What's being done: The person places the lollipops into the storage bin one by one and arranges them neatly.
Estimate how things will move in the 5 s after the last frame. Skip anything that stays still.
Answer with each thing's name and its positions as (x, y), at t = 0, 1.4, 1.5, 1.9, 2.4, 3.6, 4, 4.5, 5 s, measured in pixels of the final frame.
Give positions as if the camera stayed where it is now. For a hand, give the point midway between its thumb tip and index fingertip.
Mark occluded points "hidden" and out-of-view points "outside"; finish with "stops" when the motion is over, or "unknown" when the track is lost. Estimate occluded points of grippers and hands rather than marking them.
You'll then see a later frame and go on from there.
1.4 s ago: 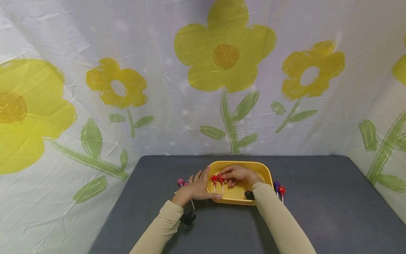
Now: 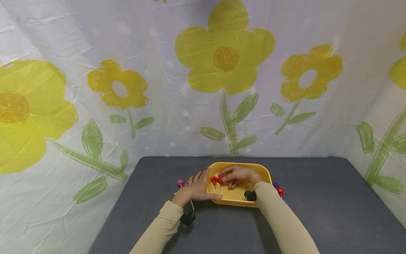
right hand: (217, 177) (227, 166) (228, 165) (235, 163) (250, 160) (276, 180) (276, 187) stops

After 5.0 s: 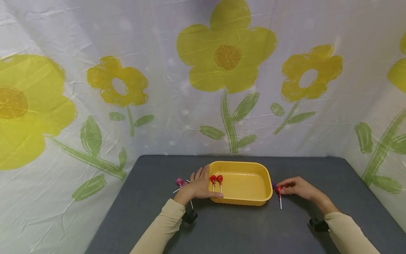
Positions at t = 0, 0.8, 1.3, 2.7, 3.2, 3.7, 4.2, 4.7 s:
red lollipop: (279, 194) (280, 193) (282, 190) (263, 167) (251, 164) (241, 165) (235, 169) (232, 177)
right hand: (274, 188) (275, 188) (276, 183) (257, 161) (245, 159) (234, 161) (229, 167) (226, 174)

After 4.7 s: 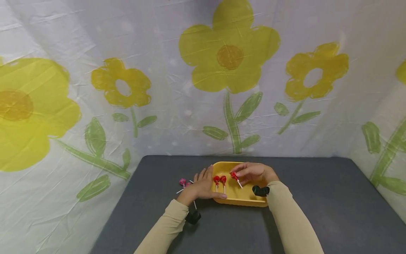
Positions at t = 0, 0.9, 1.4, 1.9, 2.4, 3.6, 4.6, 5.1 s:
right hand: (229, 174) (227, 178) (227, 177) (226, 177) (226, 176) (226, 177) (240, 163) (265, 162)

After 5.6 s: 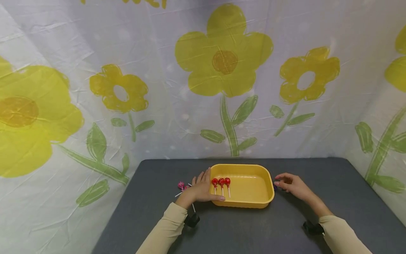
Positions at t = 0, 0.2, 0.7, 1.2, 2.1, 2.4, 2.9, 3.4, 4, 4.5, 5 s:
purple lollipop: (275, 188) (275, 188) (279, 192) (283, 191) (284, 191) (284, 185) (273, 174) (257, 167) (245, 166) (241, 168) (240, 174)
right hand: (271, 180) (271, 185) (275, 187) (276, 185) (277, 186) (276, 179) (267, 169) (251, 161) (239, 162) (233, 165) (232, 172)

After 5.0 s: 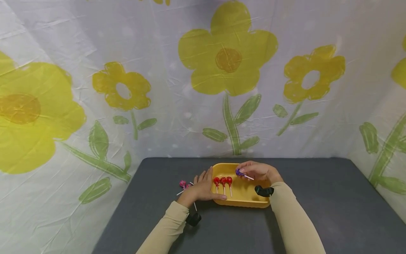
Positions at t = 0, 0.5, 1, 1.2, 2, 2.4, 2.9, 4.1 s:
purple lollipop: (242, 174) (240, 176) (239, 180) (240, 181) (237, 185) stops
right hand: (234, 171) (232, 174) (232, 177) stops

